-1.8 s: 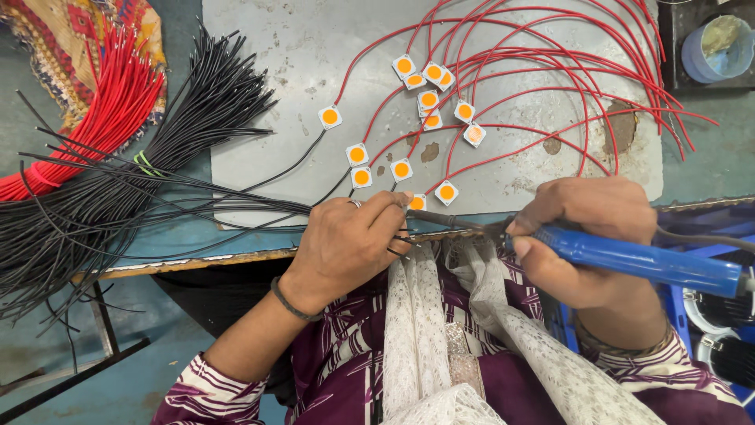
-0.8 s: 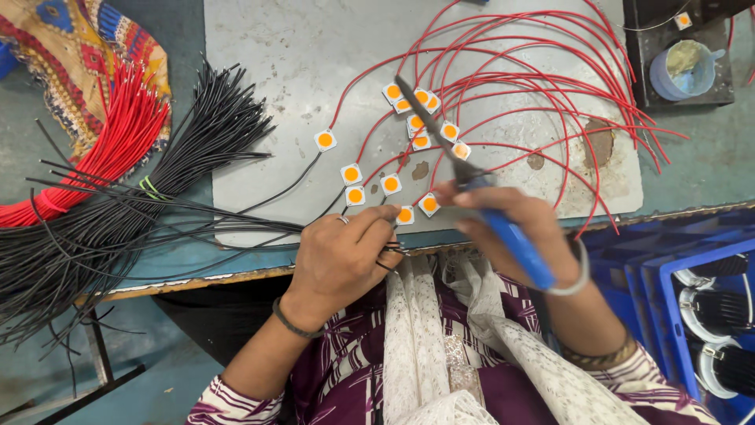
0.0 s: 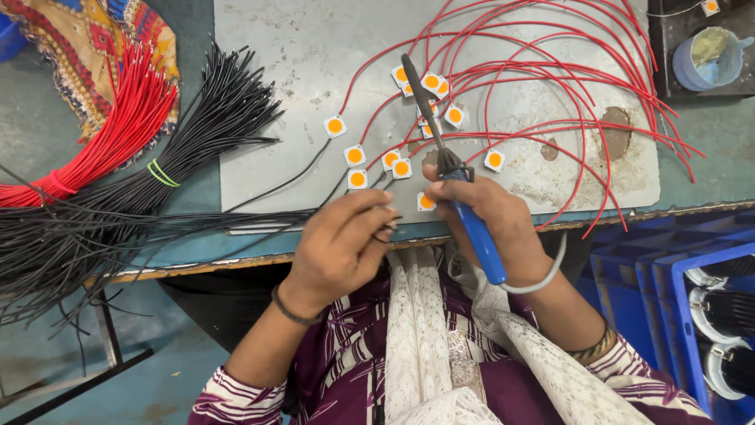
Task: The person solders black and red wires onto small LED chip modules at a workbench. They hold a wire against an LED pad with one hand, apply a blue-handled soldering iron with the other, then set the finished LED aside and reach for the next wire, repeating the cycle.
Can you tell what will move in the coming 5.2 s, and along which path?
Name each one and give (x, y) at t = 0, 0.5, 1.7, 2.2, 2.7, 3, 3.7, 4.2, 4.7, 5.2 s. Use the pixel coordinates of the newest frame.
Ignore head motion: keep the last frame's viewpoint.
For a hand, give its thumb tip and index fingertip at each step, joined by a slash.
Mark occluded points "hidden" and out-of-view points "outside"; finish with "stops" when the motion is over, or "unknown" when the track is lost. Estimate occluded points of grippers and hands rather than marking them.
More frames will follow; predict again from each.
blue-handled soldering iron: (458, 187) (458, 194) (613, 199) (628, 193) (675, 243) (644, 239) (620, 199) (618, 207) (597, 211) (651, 197)
handful of loose black wires: (248, 220) (257, 216) (266, 208) (271, 205) (268, 212) (270, 211) (263, 214) (215, 216) (191, 216) (205, 216)
left hand: (390, 221)/(389, 207) (405, 242)/(397, 231) (416, 226)/(413, 209) (421, 226)/(409, 214) (407, 226)/(406, 216) (407, 226)/(402, 220) (419, 233)/(414, 229) (355, 211)/(345, 208) (321, 199)/(315, 202) (331, 201)/(322, 204)
right hand: (434, 209)/(441, 186) (434, 215)/(443, 192) (644, 178)/(617, 189) (670, 179)/(647, 195) (677, 233)/(674, 231) (638, 228)/(644, 221) (646, 198)/(656, 202) (638, 201)/(647, 207) (610, 207)/(620, 210) (679, 199)/(684, 196)

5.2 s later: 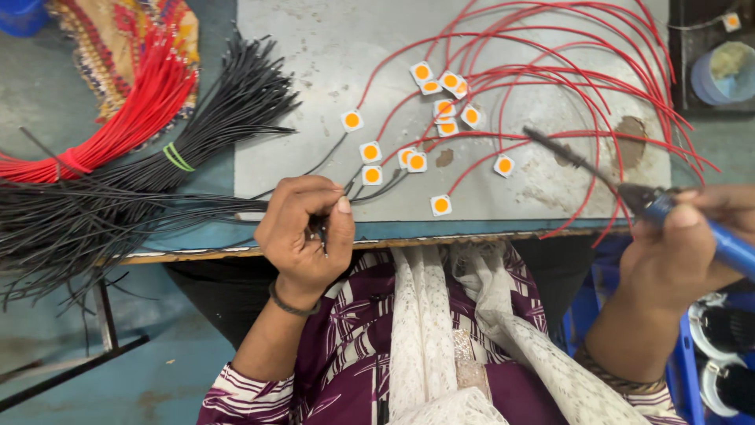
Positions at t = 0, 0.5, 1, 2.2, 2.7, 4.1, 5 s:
blue-handled soldering iron: (661, 208) (622, 49) (607, 30) (696, 90) (654, 174) (607, 247) (599, 247)
handful of loose black wires: (218, 204) (245, 208) (251, 208) (253, 210) (276, 215) (294, 228) (295, 229)
left hand: (343, 196)/(334, 198) (380, 205)/(375, 201) (386, 208)/(381, 198) (392, 213)/(384, 205) (419, 232)/(413, 227) (437, 233)/(425, 235) (438, 230)/(428, 232)
right hand: (689, 211)/(694, 209) (601, 36)/(616, 43) (585, 12)/(592, 23) outside/(729, 110) (685, 153)/(665, 160) (579, 241)/(589, 226) (561, 245)/(573, 231)

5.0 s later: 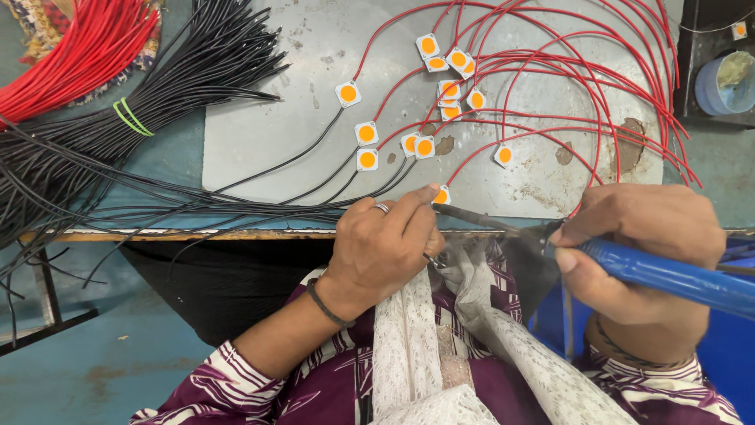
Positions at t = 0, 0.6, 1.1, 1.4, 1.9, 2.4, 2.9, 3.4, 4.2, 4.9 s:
blue-handled soldering iron: (596, 253) (597, 263) (607, 255) (642, 213) (518, 155) (487, 160) (490, 159) (476, 158) (646, 91) (613, 10)
handful of loose black wires: (271, 210) (273, 210) (271, 208) (244, 202) (205, 187) (190, 189) (237, 186) (238, 181) (249, 177) (262, 179)
white and orange LED module: (440, 196) (439, 197) (438, 197) (425, 194) (396, 141) (403, 146) stops
white and orange LED module: (504, 155) (504, 155) (504, 155) (504, 155) (481, 154) (451, 184) (437, 190) stops
left hand: (426, 221)/(416, 222) (424, 219)/(412, 224) (426, 221)/(416, 220) (410, 218)/(405, 209) (358, 174)/(361, 152) (362, 184)/(363, 155) (401, 209)/(402, 193) (404, 212)/(401, 203) (409, 209)/(416, 190) (420, 214)/(416, 196)
right hand: (559, 247)/(571, 234) (556, 259)/(573, 246) (579, 251)/(592, 232) (646, 213)/(645, 197) (502, 182)/(507, 154) (457, 193)/(470, 158) (443, 198)/(479, 161) (437, 197)/(465, 163) (693, 77)/(657, 80) outside/(636, 24)

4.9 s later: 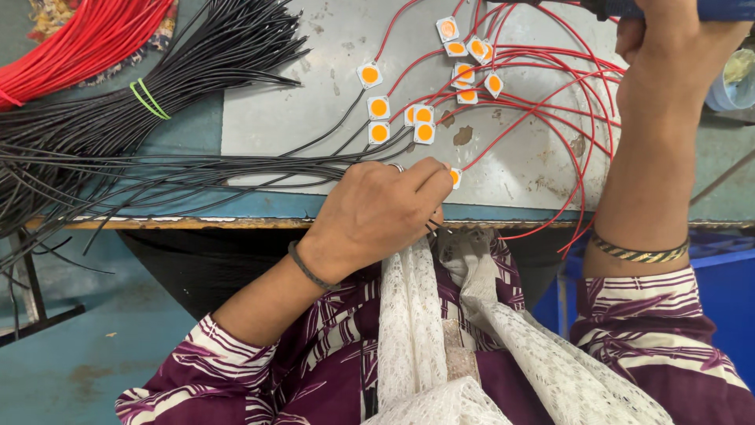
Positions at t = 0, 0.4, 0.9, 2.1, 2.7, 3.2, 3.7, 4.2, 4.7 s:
blue-handled soldering iron: (625, 6) (662, 9) (647, 160) (679, 193) (688, 224) (628, 249) (600, 237) (595, 254) (601, 262)
handful of loose black wires: (277, 166) (274, 165) (271, 160) (272, 157) (274, 152) (271, 165) stops
left hand: (435, 204)/(432, 186) (435, 203)/(430, 187) (427, 194)/(421, 183) (432, 175)/(423, 171) (433, 174)/(425, 170) (428, 186)/(429, 175) (427, 191)/(433, 172) (429, 190)/(432, 176) (432, 193)/(432, 180)
right hand: outside/(647, 20) (716, 5)/(685, 23) (693, 140)/(666, 148) (723, 190)/(694, 198) (732, 230)/(702, 229) (612, 246)/(607, 230) (569, 230)/(570, 211) (555, 239)/(557, 223) (549, 242)/(558, 227)

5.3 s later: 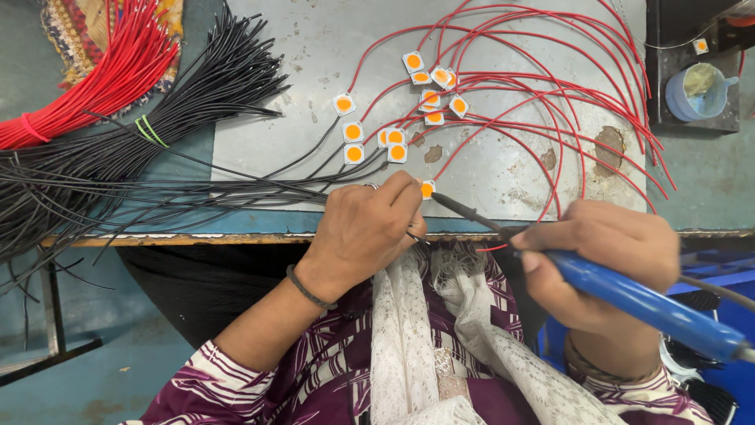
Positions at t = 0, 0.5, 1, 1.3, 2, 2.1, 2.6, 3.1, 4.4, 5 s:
blue-handled soldering iron: (578, 269) (585, 263) (586, 262) (609, 228) (494, 81) (518, 94) (451, 176) (451, 169) (568, 238) (557, 236)
handful of loose black wires: (262, 190) (262, 190) (263, 190) (260, 190) (248, 187) (222, 180) (208, 174) (227, 181) (246, 182) (247, 182)
white and orange LED module: (427, 189) (427, 189) (428, 188) (427, 189) (411, 178) (386, 156) (387, 132) stops
white and orange LED module: (459, 105) (459, 105) (459, 105) (459, 105) (450, 104) (444, 120) (416, 193) (407, 188) (415, 187) (416, 188)
left hand: (414, 208)/(410, 199) (414, 209)/(408, 200) (414, 211)/(408, 206) (415, 210)/(408, 205) (395, 195)/(390, 189) (373, 174)/(366, 170) (351, 170)/(356, 148) (379, 212)/(374, 202) (395, 214)/(399, 186) (398, 217)/(396, 192)
right hand: (525, 248)/(528, 235) (535, 244)/(539, 228) (533, 241)/(539, 226) (570, 212)/(577, 196) (461, 122)/(484, 80) (473, 134)/(501, 95) (417, 211)/(437, 182) (414, 199)/(434, 175) (549, 230)/(556, 220) (519, 231)/(526, 219)

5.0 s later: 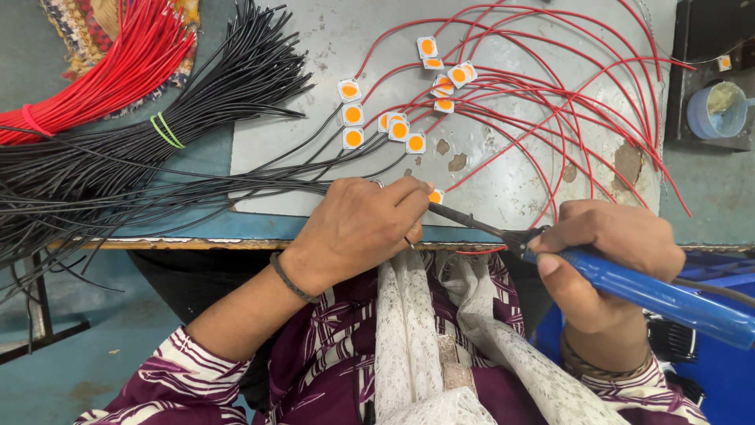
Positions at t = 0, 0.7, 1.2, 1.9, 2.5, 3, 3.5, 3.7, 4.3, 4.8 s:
blue-handled soldering iron: (584, 262) (575, 275) (593, 265) (575, 261) (643, 150) (599, 25) (605, 21) (599, 21) (596, 17) (616, 20)
right hand: (546, 255)/(552, 241) (525, 265)/(528, 250) (552, 258)/(560, 241) (526, 257)/(529, 243) (670, 145)/(670, 146) (614, 1)/outside outside/(636, 26) outside/(636, 15) outside/(635, 7) outside/(670, 10)

